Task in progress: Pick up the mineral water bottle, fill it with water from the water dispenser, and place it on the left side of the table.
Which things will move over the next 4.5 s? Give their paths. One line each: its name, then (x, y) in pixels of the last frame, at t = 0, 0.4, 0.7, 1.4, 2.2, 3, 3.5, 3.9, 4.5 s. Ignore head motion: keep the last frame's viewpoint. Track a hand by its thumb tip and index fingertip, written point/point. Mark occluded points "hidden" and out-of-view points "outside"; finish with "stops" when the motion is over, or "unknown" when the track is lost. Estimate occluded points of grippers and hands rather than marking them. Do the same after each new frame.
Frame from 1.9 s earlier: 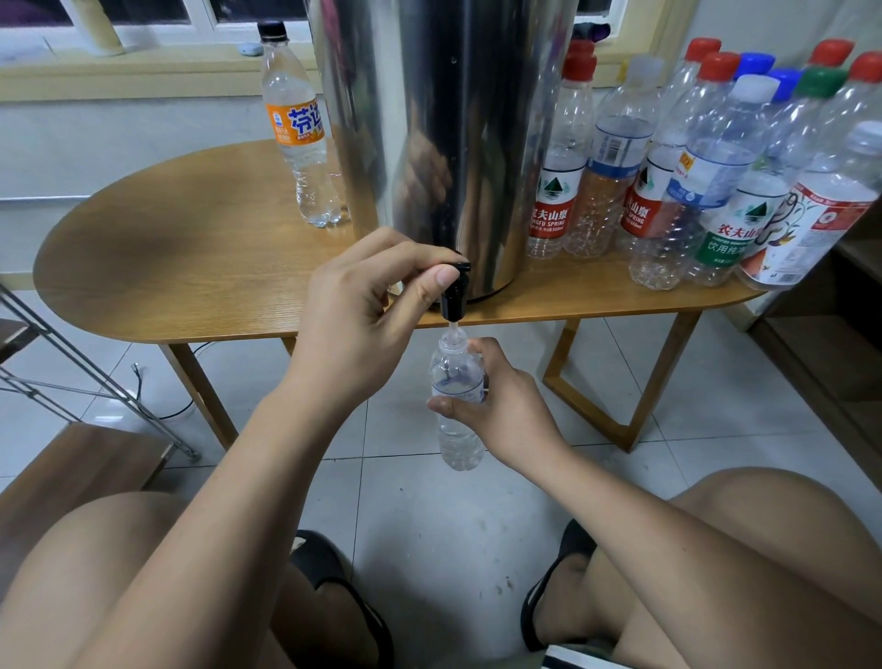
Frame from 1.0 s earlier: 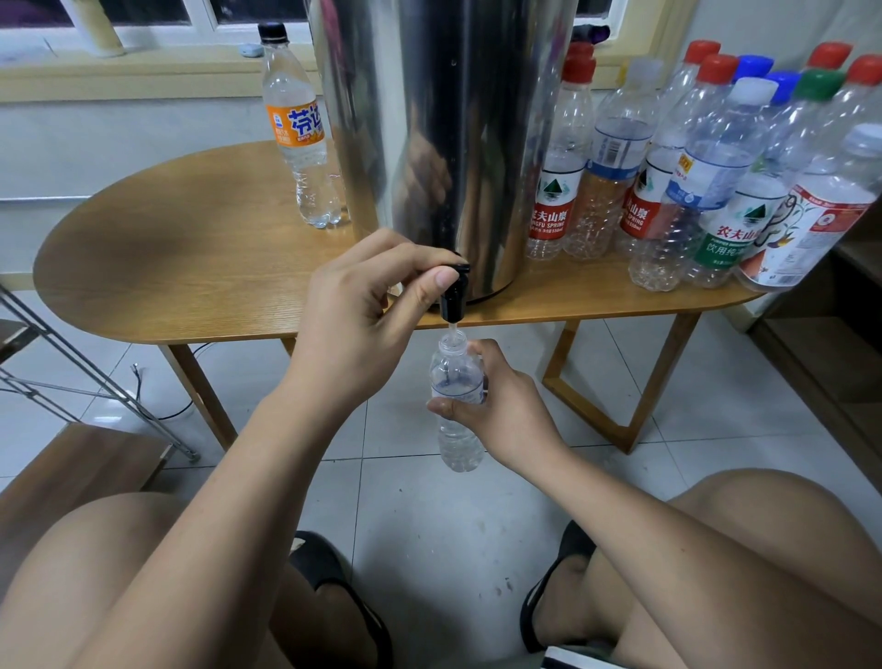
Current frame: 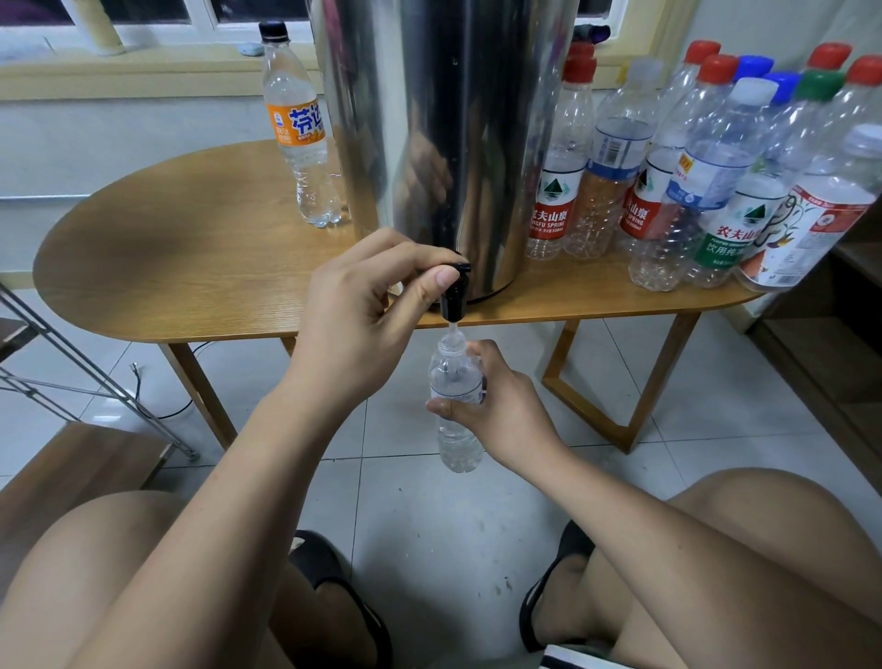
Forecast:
black dispenser tap lever: (455, 270) (455, 269) (456, 268) (458, 251) (458, 246) stops
left hand: (442, 271)/(449, 263) (442, 270)/(449, 262) (443, 267)/(451, 260) (443, 246)/(448, 247) (443, 238)/(448, 241) (439, 245)/(447, 239) (438, 243)/(448, 236) (426, 236)/(436, 222) (360, 314)/(355, 292)

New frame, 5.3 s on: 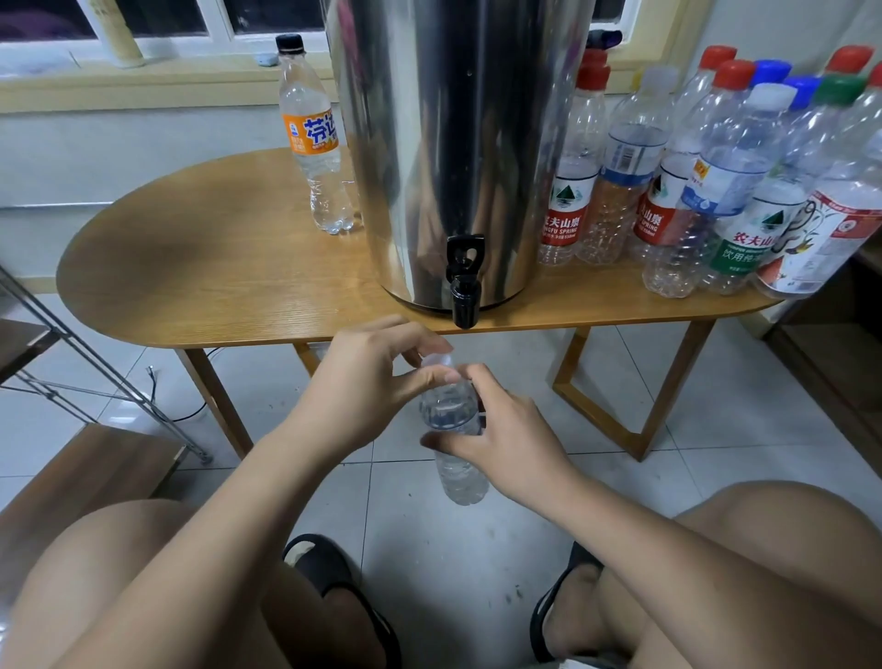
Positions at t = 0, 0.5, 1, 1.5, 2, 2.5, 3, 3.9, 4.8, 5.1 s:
clear water bottle with blue label: (453, 432) (453, 436) (459, 436) (479, 405) (474, 403) (386, 300) (300, 195) (300, 169) stops
clear water bottle with blue and yellow label: (715, 193) (715, 193) (715, 193) (715, 193) (715, 193) (715, 193) (715, 193) (715, 193) (715, 193) (695, 194)
white bottle cap: (438, 363) (436, 372) (438, 377) (484, 333) (490, 330) (375, 198) (272, 98) (273, 78) stops
white bottle cap: (772, 97) (772, 97) (772, 97) (772, 97) (772, 97) (772, 97) (772, 97) (772, 97) (772, 97) (748, 96)
left hand: (458, 377)/(444, 357) (453, 384)/(442, 366) (436, 383)/(457, 368) (421, 415)/(422, 372) (476, 439)/(461, 394) (412, 350)/(376, 301) (326, 222)/(287, 199) (356, 274)/(318, 242) (455, 400)/(456, 385) (460, 403)/(461, 387)
right hand: (418, 438)/(448, 382) (417, 448)/(443, 388) (422, 447)/(452, 381) (452, 404)/(480, 349) (450, 407)/(480, 345) (484, 363)/(481, 347) (483, 375)/(484, 363) (536, 330)/(539, 325) (660, 260)/(720, 238) (644, 244)/(708, 230)

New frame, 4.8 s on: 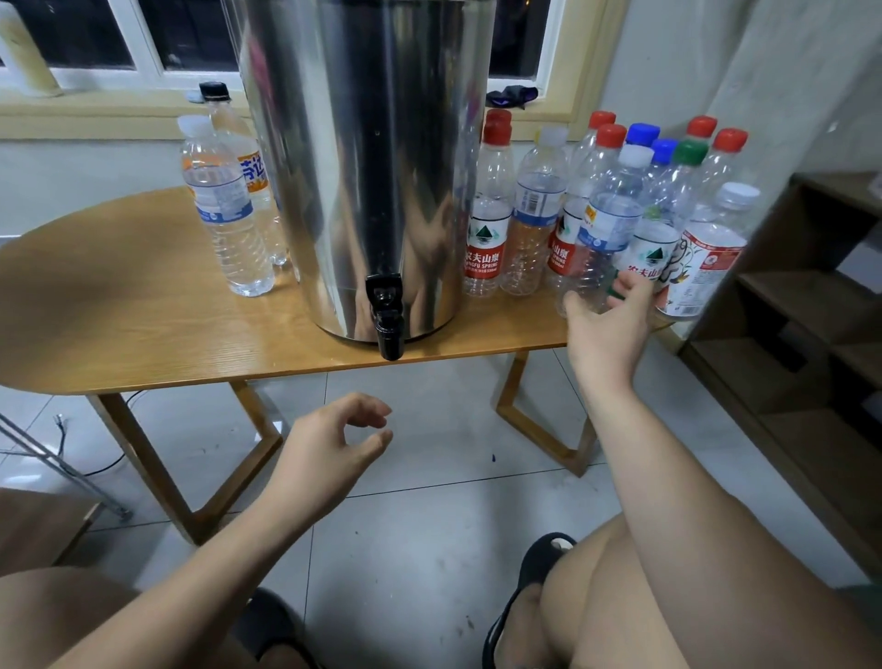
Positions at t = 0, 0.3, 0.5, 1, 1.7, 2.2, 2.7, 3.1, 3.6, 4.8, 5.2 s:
clear water bottle with blue and yellow label: (604, 234) (587, 235) (589, 236) (509, 276) (354, 446) (377, 488) (389, 493) (399, 479) (400, 476) (401, 434) (400, 435)
white bottle cap: (635, 156) (617, 157) (618, 158) (531, 183) (302, 360) (350, 408) (342, 416) (341, 415) (323, 382) hidden hidden
left hand: (388, 431)/(388, 415) (392, 433)/(392, 417) (392, 431)/(390, 417) (357, 394)/(358, 387) (325, 362)/(329, 339) (373, 411)/(382, 390) (367, 414)/(375, 404) (376, 424)/(373, 393) (350, 388)/(338, 378) (381, 294)/(383, 275) (374, 302)/(377, 285)
right hand: (567, 291)/(615, 271) (553, 277)/(605, 265) (550, 270)/(596, 258) (475, 329)/(513, 311) (362, 506)/(386, 457) (363, 478)/(384, 412) (362, 489)/(384, 425) (366, 486)/(387, 422) (371, 476)/(394, 418) (383, 429)/(414, 383) (383, 427)/(414, 382)

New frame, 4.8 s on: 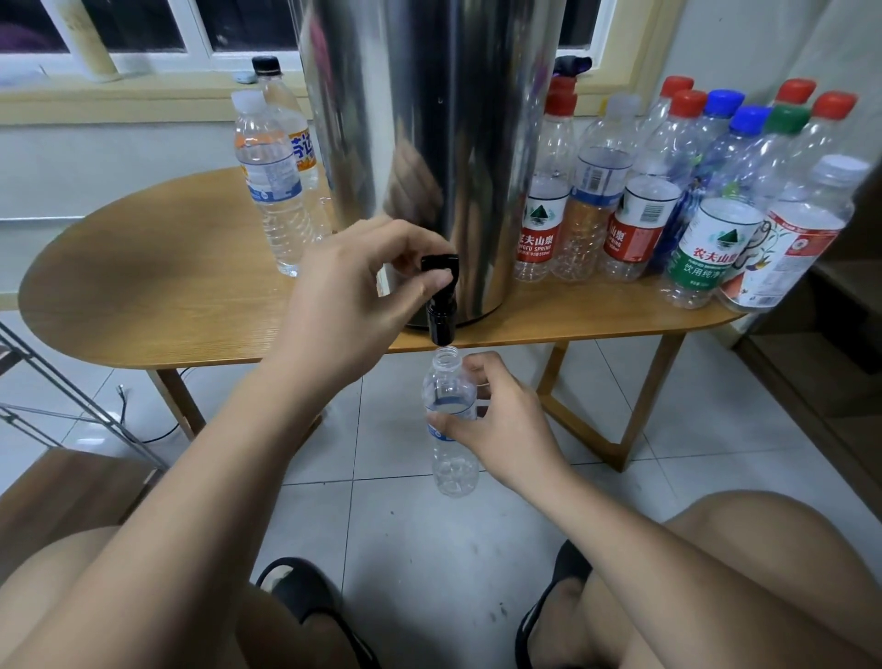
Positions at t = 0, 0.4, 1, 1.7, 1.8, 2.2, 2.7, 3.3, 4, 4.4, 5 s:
black dispenser tap lever: (440, 268) (440, 276) (438, 304) stops
left hand: (436, 276)/(439, 256) (429, 284)/(433, 266) (427, 317)/(431, 307) (440, 315)/(438, 300) stops

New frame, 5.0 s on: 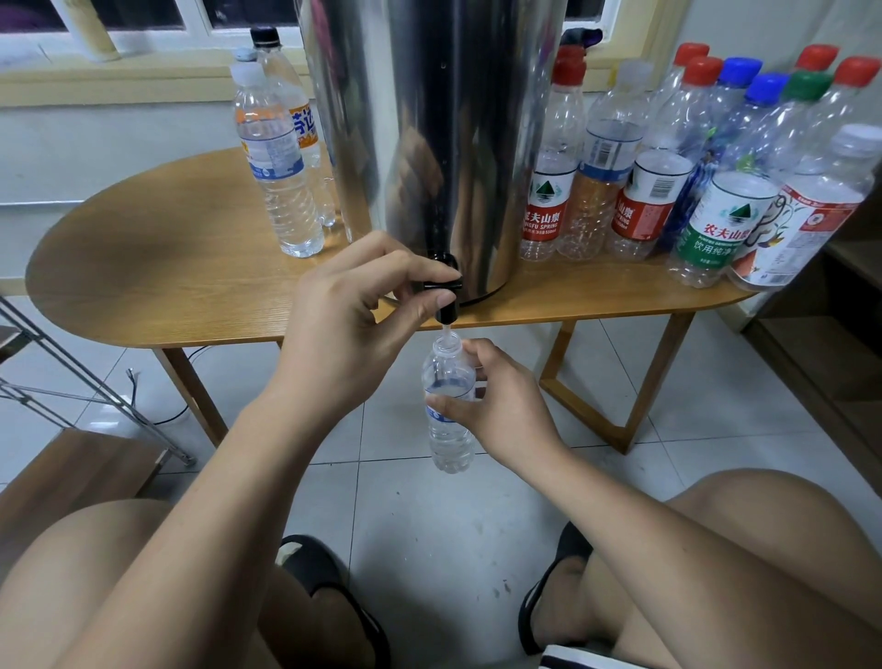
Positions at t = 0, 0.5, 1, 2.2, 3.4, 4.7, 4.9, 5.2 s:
black dispenser tap lever: (442, 286) (441, 285) (442, 285) (442, 281) (446, 269) (443, 244) stops
left hand: (439, 293)/(442, 279) (439, 293)/(442, 277) (437, 290)/(441, 278) (434, 286)/(440, 273) (435, 269)/(441, 259) (426, 231)/(432, 223) (365, 265)/(365, 274) (355, 326)/(355, 303)

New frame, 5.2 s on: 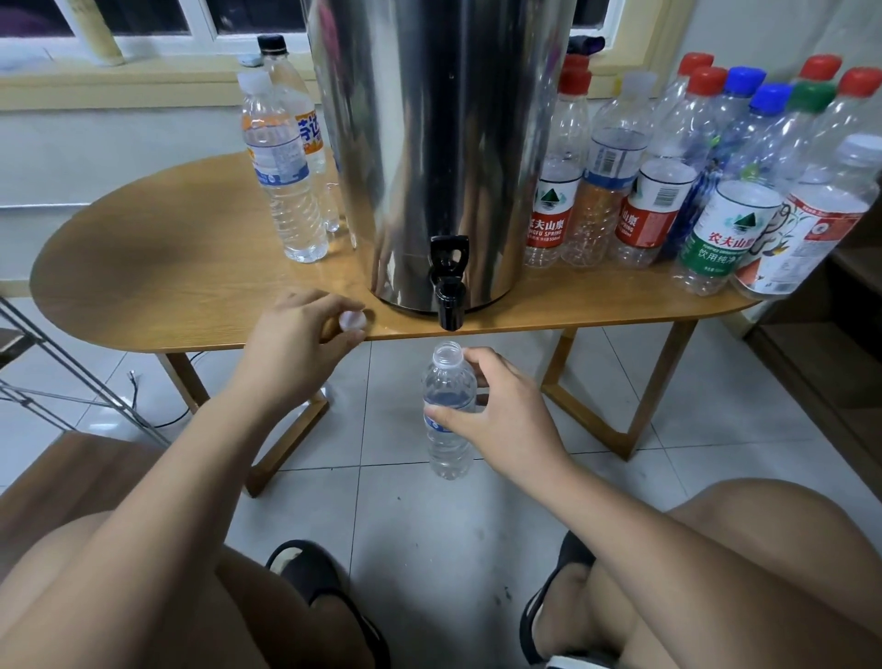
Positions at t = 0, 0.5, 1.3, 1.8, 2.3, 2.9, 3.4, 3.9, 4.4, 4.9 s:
clear water bottle with blue and yellow label: (449, 411) (441, 426) (434, 438) (440, 438) (462, 407) (450, 398) (326, 260) (311, 207) (290, 191) (294, 189)
white bottle cap: (353, 321) (420, 361) (422, 377) (431, 381) (471, 340) (474, 332) (289, 155) (284, 106) (261, 95) (266, 96)
left hand: (359, 331)/(360, 309) (427, 374)/(429, 348) (443, 389)/(432, 372) (429, 389)/(448, 371) (415, 429)/(423, 375) (454, 430)/(437, 375) (351, 302)/(314, 254) (343, 237)/(285, 198) (325, 232)/(264, 186) (367, 300)/(336, 272)
right hand: (429, 406)/(455, 355) (419, 427)/(443, 370) (410, 439)/(428, 382) (419, 437)/(438, 380) (447, 401)/(468, 350) (446, 401)/(464, 329) (473, 375)/(483, 330) (478, 382)/(482, 348) (513, 349)/(518, 323) (589, 301)/(602, 281)

